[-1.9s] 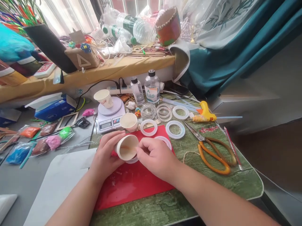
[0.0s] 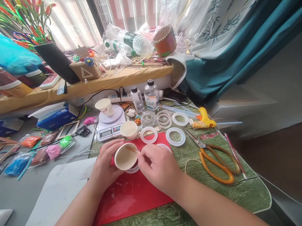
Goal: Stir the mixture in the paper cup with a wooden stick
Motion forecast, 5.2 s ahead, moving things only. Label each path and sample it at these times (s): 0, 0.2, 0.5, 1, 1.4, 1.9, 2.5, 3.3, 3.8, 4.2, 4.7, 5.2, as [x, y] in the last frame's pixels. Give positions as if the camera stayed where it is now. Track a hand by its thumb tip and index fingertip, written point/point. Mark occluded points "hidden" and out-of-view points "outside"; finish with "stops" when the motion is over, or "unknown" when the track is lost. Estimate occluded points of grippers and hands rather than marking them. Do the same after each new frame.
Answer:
right hand: [138, 157]/[147, 166] [137, 156]/[144, 165] [140, 151]/[145, 160] [138, 149]/[145, 157] [140, 145]/[148, 156] [140, 148]/[147, 159] [141, 149]/[148, 160] [140, 149]/[148, 160] [138, 154]/[145, 164] [140, 149]/[146, 160] [141, 146]/[147, 156] [143, 145]/[149, 157]

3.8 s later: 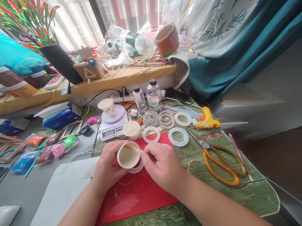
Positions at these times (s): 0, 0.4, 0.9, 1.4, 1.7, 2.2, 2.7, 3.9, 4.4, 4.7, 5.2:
wooden stir stick: [135, 149] [136, 149] [136, 148] [138, 147] [138, 153] [139, 147] [139, 146] [135, 150] [136, 149] [135, 163] [136, 151]
right hand: [141, 154]/[148, 164] [143, 148]/[149, 160] [143, 146]/[150, 156] [146, 145]/[152, 157] [143, 157]/[153, 165] [145, 145]/[151, 154] [146, 145]/[152, 155] [141, 149]/[148, 157] [142, 148]/[149, 158] [139, 161]/[148, 168] [143, 150]/[149, 158]

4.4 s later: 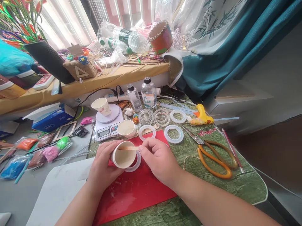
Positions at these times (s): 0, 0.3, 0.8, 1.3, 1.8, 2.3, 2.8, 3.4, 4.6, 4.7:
wooden stir stick: [131, 148] [130, 162] [130, 150] [130, 160] [130, 150] [129, 153] [131, 150] [130, 151] [132, 152] [130, 155]
right hand: [137, 147]/[144, 156] [134, 160]/[143, 166] [137, 148]/[144, 156] [134, 159]/[143, 165] [137, 149]/[143, 158] [135, 150]/[143, 157] [136, 149]/[143, 157] [134, 151]/[143, 157] [135, 156]/[143, 163] [135, 156]/[143, 163]

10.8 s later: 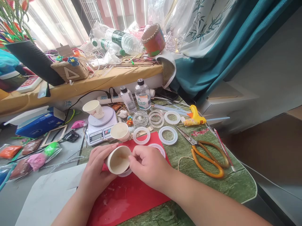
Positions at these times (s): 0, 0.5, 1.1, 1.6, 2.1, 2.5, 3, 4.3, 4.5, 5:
wooden stir stick: [126, 157] [126, 154] [124, 162] [127, 157] [127, 152] [124, 152] [125, 150] [123, 155] [123, 152] [123, 152]
right hand: [129, 160]/[137, 166] [129, 159]/[137, 166] [129, 162]/[138, 168] [130, 160]/[138, 166] [131, 156]/[140, 163] [130, 152]/[136, 160] [133, 150]/[138, 159] [129, 153]/[136, 161] [131, 151]/[138, 159] [133, 149]/[138, 160]

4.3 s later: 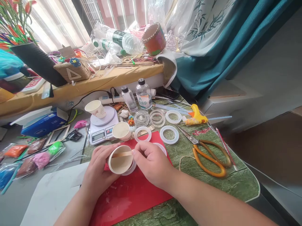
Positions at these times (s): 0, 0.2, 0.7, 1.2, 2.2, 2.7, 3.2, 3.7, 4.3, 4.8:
wooden stir stick: [125, 154] [125, 151] [124, 151] [124, 154] [123, 156] [125, 160] [120, 164] [125, 159] [123, 156] [129, 152]
left hand: [121, 162]/[119, 147] [120, 162]/[118, 146] [119, 161]/[118, 146] [121, 161]/[118, 147] [122, 162]/[117, 146] [121, 162]/[116, 149] [120, 161]/[115, 148] [119, 160]/[115, 146] [116, 158]/[113, 145] [121, 163]/[119, 149]
right hand: [130, 152]/[137, 159] [132, 150]/[139, 158] [134, 148]/[139, 158] [129, 152]/[138, 160] [130, 156]/[135, 164] [130, 161]/[138, 169] [125, 167]/[132, 174] [131, 163]/[139, 169] [125, 158]/[133, 166] [133, 154]/[138, 163]

